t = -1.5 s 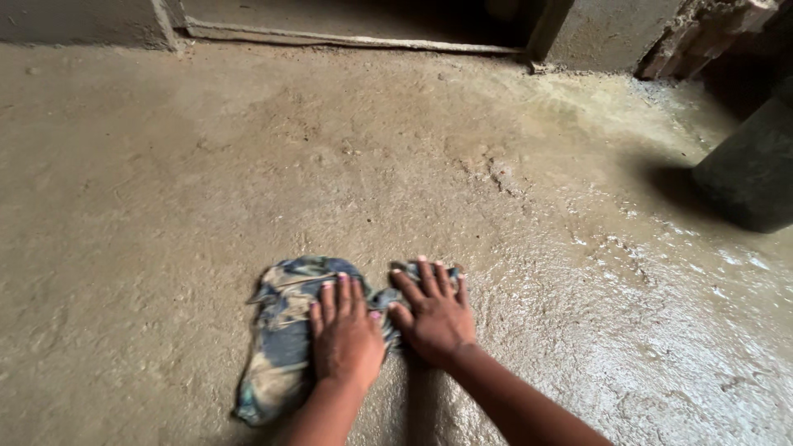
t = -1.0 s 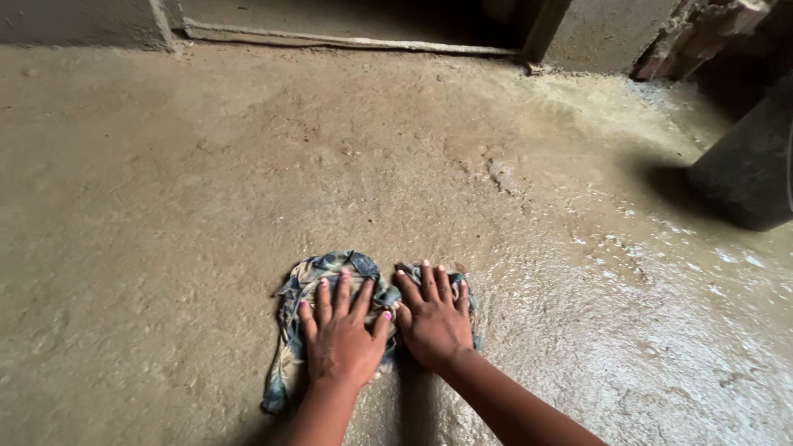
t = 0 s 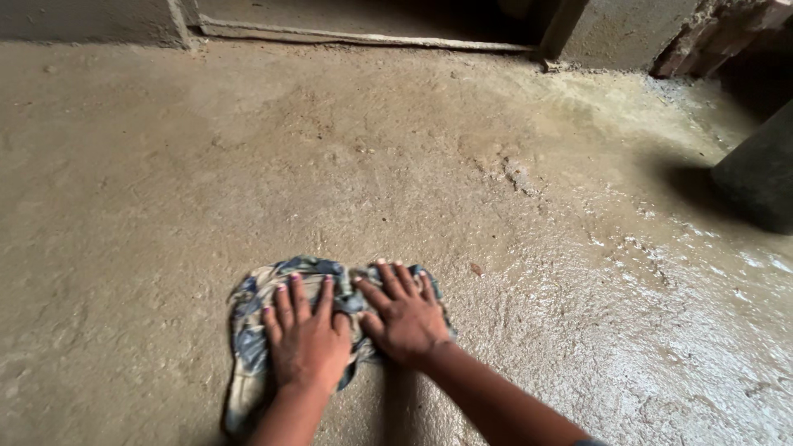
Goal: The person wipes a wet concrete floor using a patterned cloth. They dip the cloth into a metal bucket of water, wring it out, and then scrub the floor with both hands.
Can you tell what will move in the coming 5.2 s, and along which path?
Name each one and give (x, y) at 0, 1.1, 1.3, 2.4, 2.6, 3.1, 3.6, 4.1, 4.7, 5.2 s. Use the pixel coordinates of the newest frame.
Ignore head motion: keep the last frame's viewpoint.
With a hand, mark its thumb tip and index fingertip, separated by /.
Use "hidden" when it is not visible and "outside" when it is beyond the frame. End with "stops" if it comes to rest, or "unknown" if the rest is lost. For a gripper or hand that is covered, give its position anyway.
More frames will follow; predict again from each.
blue and beige patterned cloth: (328, 317) (317, 330) (322, 331) (375, 321) (346, 327) (330, 330) (418, 320) (405, 319) (320, 337) (366, 317)
left hand: (339, 313)/(324, 275) (307, 332)/(282, 287) (315, 324)/(290, 282) (382, 326)/(362, 284) (335, 340)/(317, 289) (323, 334)/(322, 292) (431, 324)/(419, 285) (409, 337)/(391, 290) (308, 348)/(279, 299) (376, 315)/(355, 277)
right hand: (362, 311)/(361, 278) (332, 331)/(336, 292) (340, 330)/(343, 291) (401, 318)/(405, 283) (364, 327)/(372, 290) (348, 348)/(347, 308) (455, 323)/(455, 285) unknown

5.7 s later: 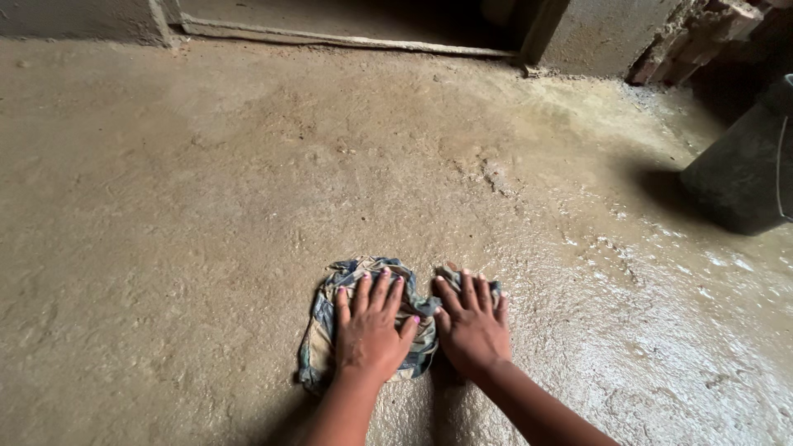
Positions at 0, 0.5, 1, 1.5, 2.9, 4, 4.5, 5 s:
blue and beige patterned cloth: (396, 316) (342, 323) (298, 331) (337, 307) (244, 331) (243, 311) (260, 300) (332, 304)
left hand: (416, 316)/(398, 279) (329, 319)/(309, 278) (259, 314)/(245, 279) (322, 290)/(306, 257) (237, 336)/(229, 281) (220, 289)/(208, 248) (262, 300)/(235, 261) (328, 291)/(325, 256)
right hand: (437, 308)/(440, 276) (362, 306)/(368, 272) (316, 329)/(318, 292) (352, 299)/(360, 263) (247, 331)/(261, 293) (258, 306)/(279, 270) (282, 291)/(297, 256) (362, 299)/(385, 267)

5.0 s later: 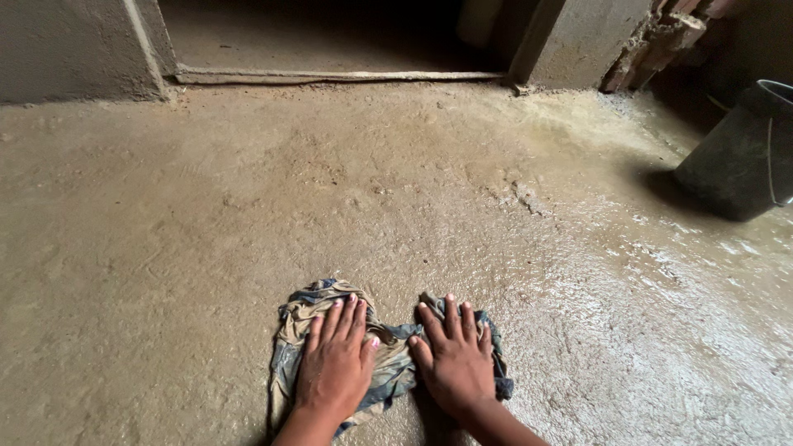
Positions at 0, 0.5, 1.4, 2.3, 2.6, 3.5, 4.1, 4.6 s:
blue and beige patterned cloth: (380, 349) (327, 357) (346, 372) (289, 396) (275, 405) (366, 394) (266, 419) (249, 423)
left hand: (374, 337)/(361, 301) (308, 368)/(298, 324) (356, 363)/(330, 319) (275, 413)/(265, 360) (267, 419)/(243, 366) (364, 410)/(358, 360) (250, 441)/(229, 382) (259, 435)/(237, 375)
right hand: (411, 340)/(425, 303) (344, 365)/(358, 324) (385, 380)/(383, 334) (306, 410)/(314, 358) (302, 417)/(306, 364) (393, 409)/(403, 360) (285, 445)/(293, 387) (280, 441)/(284, 380)

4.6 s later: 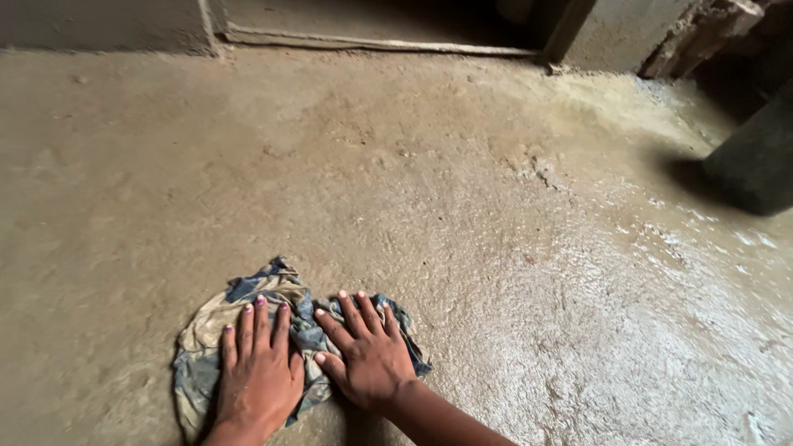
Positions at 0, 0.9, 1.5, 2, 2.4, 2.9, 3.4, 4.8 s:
blue and beige patterned cloth: (291, 341) (311, 283) (313, 286) (293, 299) (278, 307) (312, 299) (337, 301) (313, 306)
left hand: (298, 354)/(281, 302) (310, 274)/(291, 238) (315, 302)/(295, 268) (294, 319)/(272, 280) (285, 325)/(251, 296) (337, 305)/(305, 282) (339, 297)/(327, 277) (334, 321)/(294, 293)
right hand: (318, 356)/(322, 309) (331, 277)/(337, 242) (338, 295)/(342, 258) (319, 310)/(322, 272) (316, 320)/(313, 283) (362, 295)/(362, 261) (380, 287)/(386, 247) (369, 316)/(366, 280)

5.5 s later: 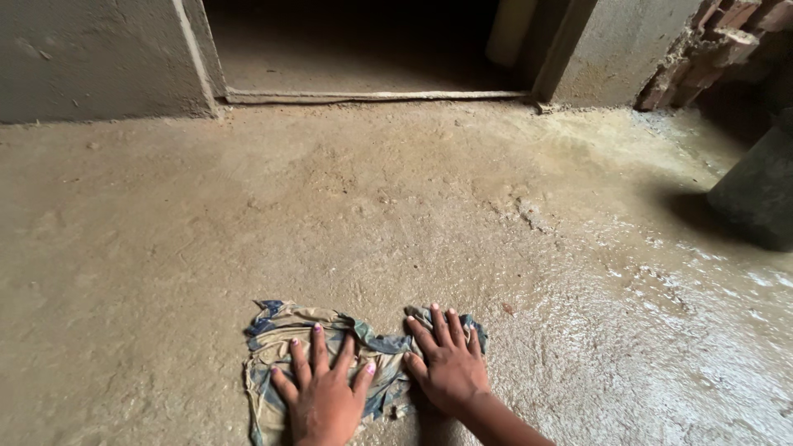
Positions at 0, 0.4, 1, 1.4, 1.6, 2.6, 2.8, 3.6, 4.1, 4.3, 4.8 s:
blue and beige patterned cloth: (353, 361) (350, 365) (312, 375) (324, 368) (332, 370) (323, 336) (321, 337) (296, 352) (250, 382) (248, 383) (289, 369)
left hand: (371, 366)/(346, 336) (352, 375)/(320, 331) (308, 401)/(278, 351) (355, 378)/(324, 339) (358, 366)/(330, 329) (330, 326)/(297, 291) (329, 326)/(296, 293) (299, 366)/(271, 327) (242, 402)/(212, 350) (239, 401)/(201, 356) (320, 364)/(291, 322)
right hand: (404, 354)/(411, 316) (385, 370)/(392, 327) (350, 402)/(349, 358) (373, 376)/(370, 333) (377, 365)/(374, 324) (365, 325)/(363, 289) (363, 325)/(362, 290) (324, 365)/(324, 325) (278, 410)/(276, 363) (282, 408)/(279, 363) (350, 368)/(347, 327)

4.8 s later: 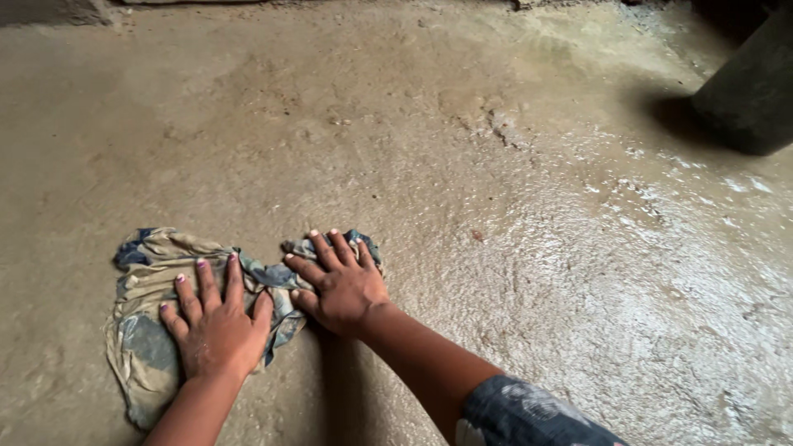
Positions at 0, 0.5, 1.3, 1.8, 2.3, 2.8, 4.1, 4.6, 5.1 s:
blue and beige patterned cloth: (229, 304) (306, 285) (388, 270) (360, 272) (329, 286) (361, 272) (300, 277) (344, 263) (399, 252)
left hand: (267, 296)/(229, 257) (335, 278)/(317, 238) (424, 275)/(413, 236) (358, 288)/(341, 247) (333, 313)/(305, 281) (385, 269)/(370, 235) (311, 289)/(271, 266) (375, 254)/(354, 233) (418, 263)/(408, 234)
right hand: (294, 297)/(289, 257) (361, 272)/(359, 236) (442, 262)/(440, 231) (380, 271)/(375, 237) (356, 288)/(348, 254) (418, 250)/(418, 218) (343, 265)/(328, 233) (395, 242)/(383, 210) (439, 248)/(438, 216)

